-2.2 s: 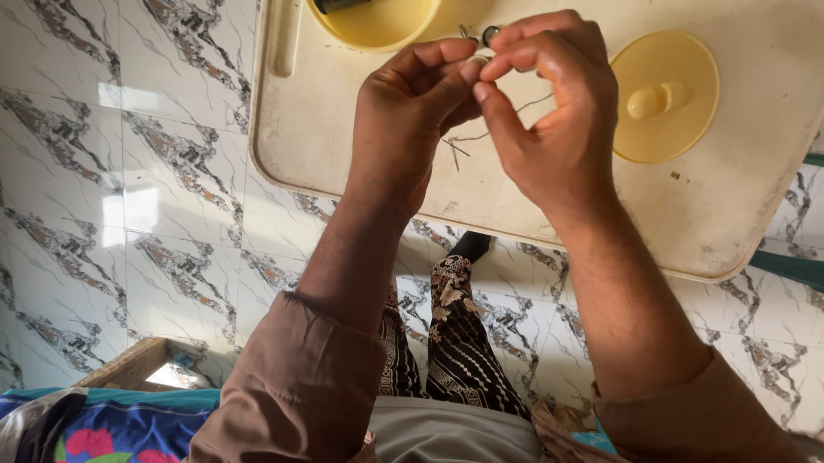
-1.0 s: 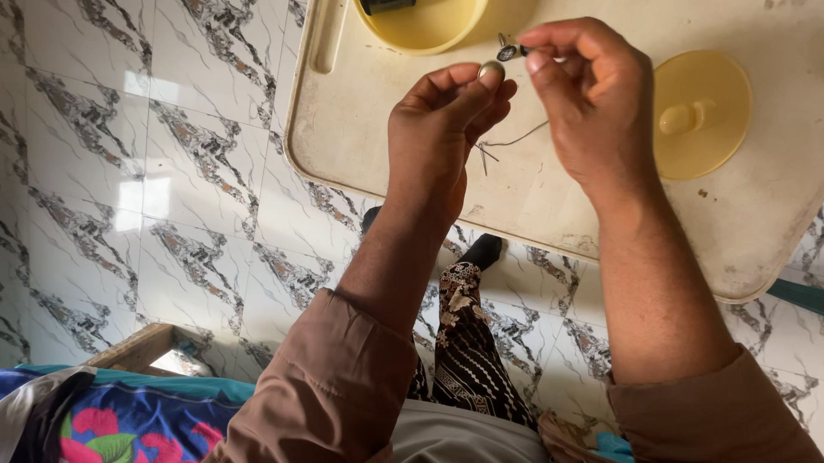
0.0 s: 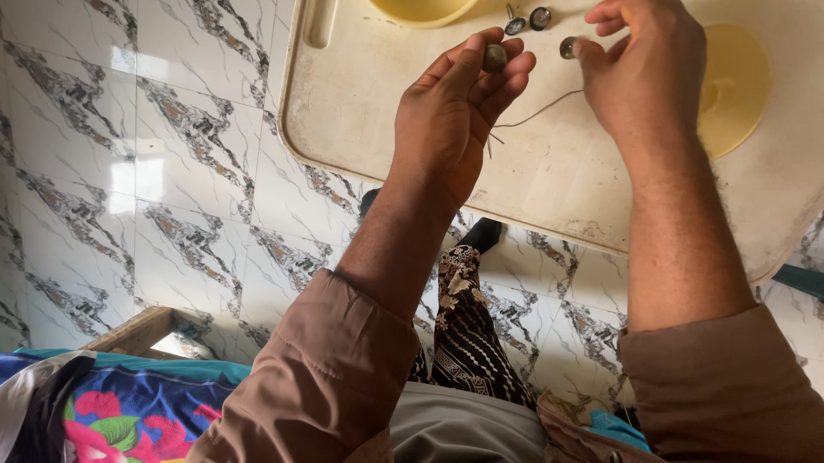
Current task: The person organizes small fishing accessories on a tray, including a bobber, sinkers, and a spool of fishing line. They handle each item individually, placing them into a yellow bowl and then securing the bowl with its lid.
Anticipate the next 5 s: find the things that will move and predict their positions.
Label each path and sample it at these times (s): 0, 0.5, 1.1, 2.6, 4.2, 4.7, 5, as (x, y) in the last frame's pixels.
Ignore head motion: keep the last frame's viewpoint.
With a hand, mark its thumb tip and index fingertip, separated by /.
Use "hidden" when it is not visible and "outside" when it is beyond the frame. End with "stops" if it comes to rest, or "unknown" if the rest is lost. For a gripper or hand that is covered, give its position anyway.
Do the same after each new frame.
round brass button: (494, 57) (489, 66) hidden (462, 18) outside stops
round brass button: (568, 48) (583, 33) hidden (479, 16) hidden outside outside
left hand: (466, 42)/(496, 37) (469, 48)/(499, 43) (496, 39)/(501, 31) (451, 21)/(460, 20) (408, 38)/(408, 29) (430, 39)/(411, 37) (436, 46)/(416, 44)
right hand: (578, 51)/(593, 22) (577, 38)/(578, 25) (509, 53)/(509, 27) (483, 1)/outside (433, 1)/outside outside unknown

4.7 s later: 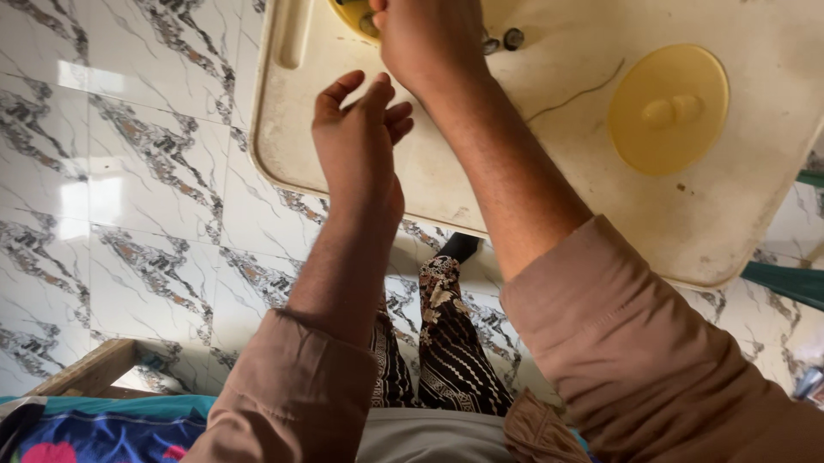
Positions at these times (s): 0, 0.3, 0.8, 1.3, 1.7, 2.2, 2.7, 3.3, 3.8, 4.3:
dark patterned button with pin: (491, 46) (479, 48) (461, 52) (411, 49) (383, 45) (386, 57) (378, 59) (370, 67) hidden hidden
dark patterned button with pin: (512, 39) (512, 39) (512, 39) (512, 39) (512, 39) (476, 46) (418, 50) (390, 63) (369, 20) outside
left hand: (383, 78)/(364, 73) (389, 84)/(370, 81) (389, 71)/(373, 62) (413, 30)/(442, 20) (388, 31)/(419, 37) (388, 35)/(413, 40) (380, 28)/(405, 35) (388, 35)/(406, 25) (339, 42)/(361, 22) (334, 56)/(338, 38)

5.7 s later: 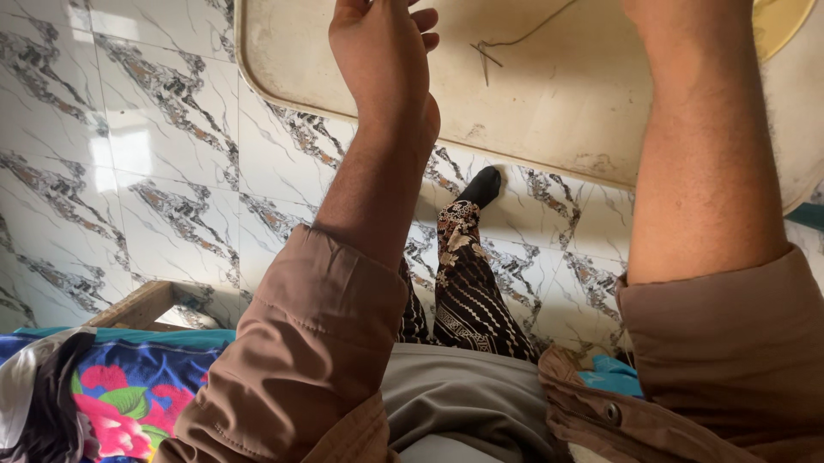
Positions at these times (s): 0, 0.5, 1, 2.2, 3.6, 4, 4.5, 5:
needle with dark thread: (530, 32) (530, 32) (561, 11) outside outside outside outside outside
left hand: outside (483, 41)/(473, 27) (472, 51)/(472, 58) outside outside outside outside outside

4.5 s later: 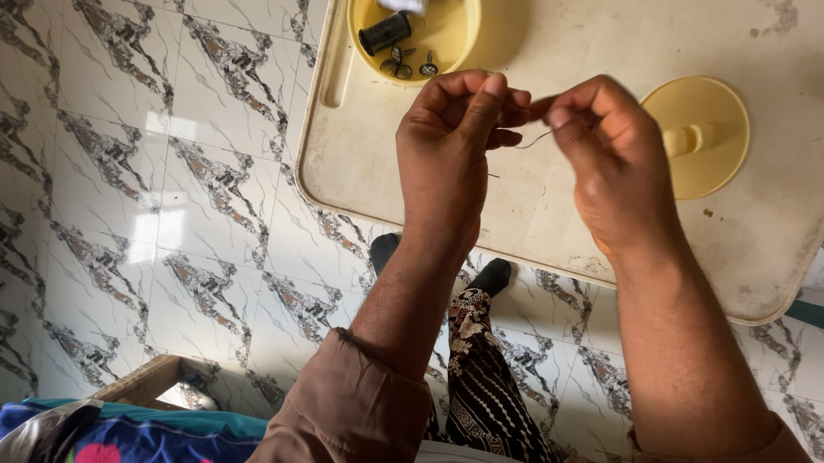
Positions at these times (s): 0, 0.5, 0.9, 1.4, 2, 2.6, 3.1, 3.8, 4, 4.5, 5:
needle with dark thread: (534, 139) (562, 115) (544, 119) (519, 103) (509, 104) (517, 128) (551, 134) (515, 142) (521, 138) (505, 120) (500, 102)
plain sewing needle: (493, 176) (493, 176) (493, 176) (493, 176) (493, 176) (493, 176) (488, 135) (478, 55) (480, 56) (483, 59) (473, 68)
left hand: (493, 84)/(495, 87) (527, 110)/(526, 114) (505, 100)/(516, 100) (496, 88)/(498, 90) (504, 119)/(494, 118) (473, 153)/(470, 139) (477, 154)/(477, 154) (466, 75)/(469, 53) (462, 62)/(468, 48) (475, 65)/(472, 51) (471, 59)/(477, 68)
right hand: (549, 113)/(544, 119) (575, 88)/(587, 90) (551, 106)/(553, 121) (582, 103)/(587, 72) (523, 124)/(515, 118) (551, 128)/(554, 141) (607, 92)/(601, 91) (522, 41)/(515, 53) (524, 36)/(524, 64) (505, 50)/outside (493, 40)/(490, 30)

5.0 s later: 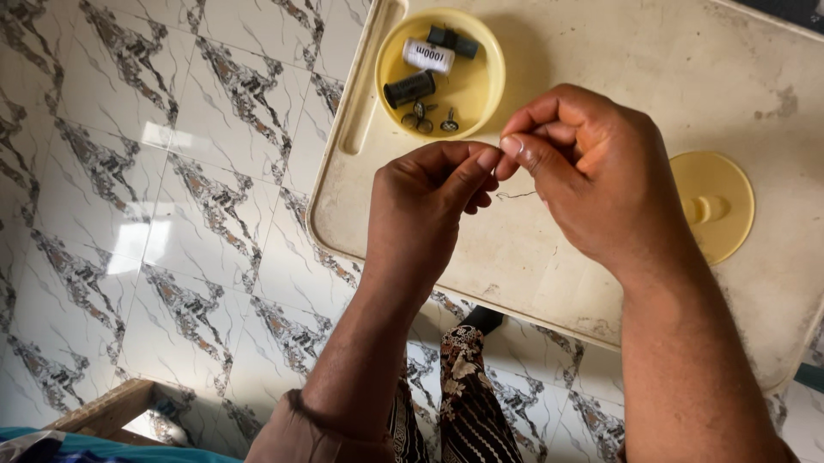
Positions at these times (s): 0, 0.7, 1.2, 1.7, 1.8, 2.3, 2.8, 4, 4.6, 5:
needle with dark thread: (515, 193) (572, 112) (589, 89) (552, 118) (546, 114) (517, 159) (509, 165) (497, 159) (516, 151) (517, 147)
plain sewing needle: (494, 167) (569, 100) (579, 75) hidden hidden hidden hidden hidden hidden hidden
left hand: (491, 155)/(495, 159) (543, 123)/(548, 133) (545, 113)/(562, 121) (535, 113)/(533, 122) (529, 112)/(527, 118) (519, 120)/(520, 116) (515, 126)/(509, 144) (495, 119)/(485, 145) (506, 137)/(494, 154) (509, 136)/(498, 151)
right hand: (512, 141)/(510, 133) (553, 128)/(574, 67) (579, 108)/(563, 89) (563, 90)/(570, 110) (560, 106)/(561, 125) (531, 140)/(530, 155) (517, 139)/(540, 114) (504, 155)/(509, 158) (514, 145)/(523, 144) (524, 138)/(532, 145)

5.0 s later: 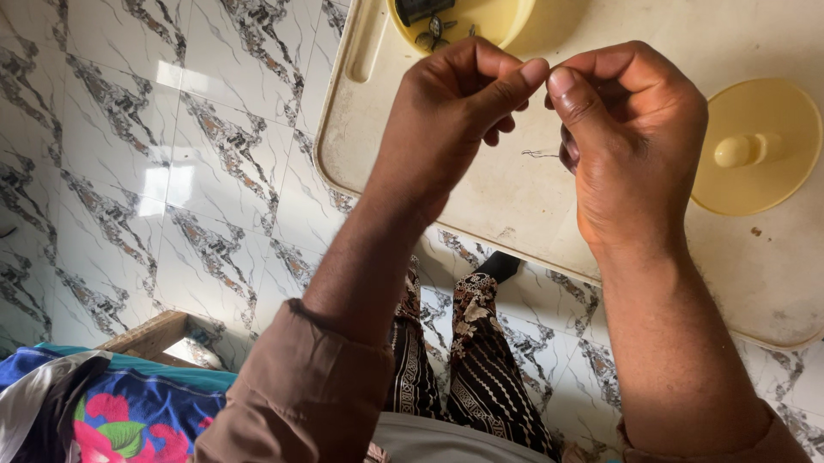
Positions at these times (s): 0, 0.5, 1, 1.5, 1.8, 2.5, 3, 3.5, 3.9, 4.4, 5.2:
needle with dark thread: (546, 84) (551, 38) (529, 50) (532, 92) (547, 119) (493, 121) (504, 96) (563, 105) (480, 120) (548, 79) (575, 97)
left hand: (537, 69)/(522, 89) (538, 25)/(532, 45) (523, 10)/(510, 42) (535, 76)/(515, 87) (533, 83)/(528, 96) (502, 96)/(493, 100) (504, 78)/(494, 74) (538, 110)/(529, 105) (490, 86)/(482, 82) (516, 71)/(514, 78) (537, 86)/(528, 92)
right hand: (555, 71)/(564, 81) (561, 40)/(560, 50) (536, 62)/(547, 69) (559, 85)/(556, 82) (532, 64)/(525, 75) (505, 124)/(493, 135) (500, 121)/(495, 144) (565, 62)/(565, 73) (490, 145)/(487, 143) (541, 64)/(548, 81) (565, 61)/(544, 65)

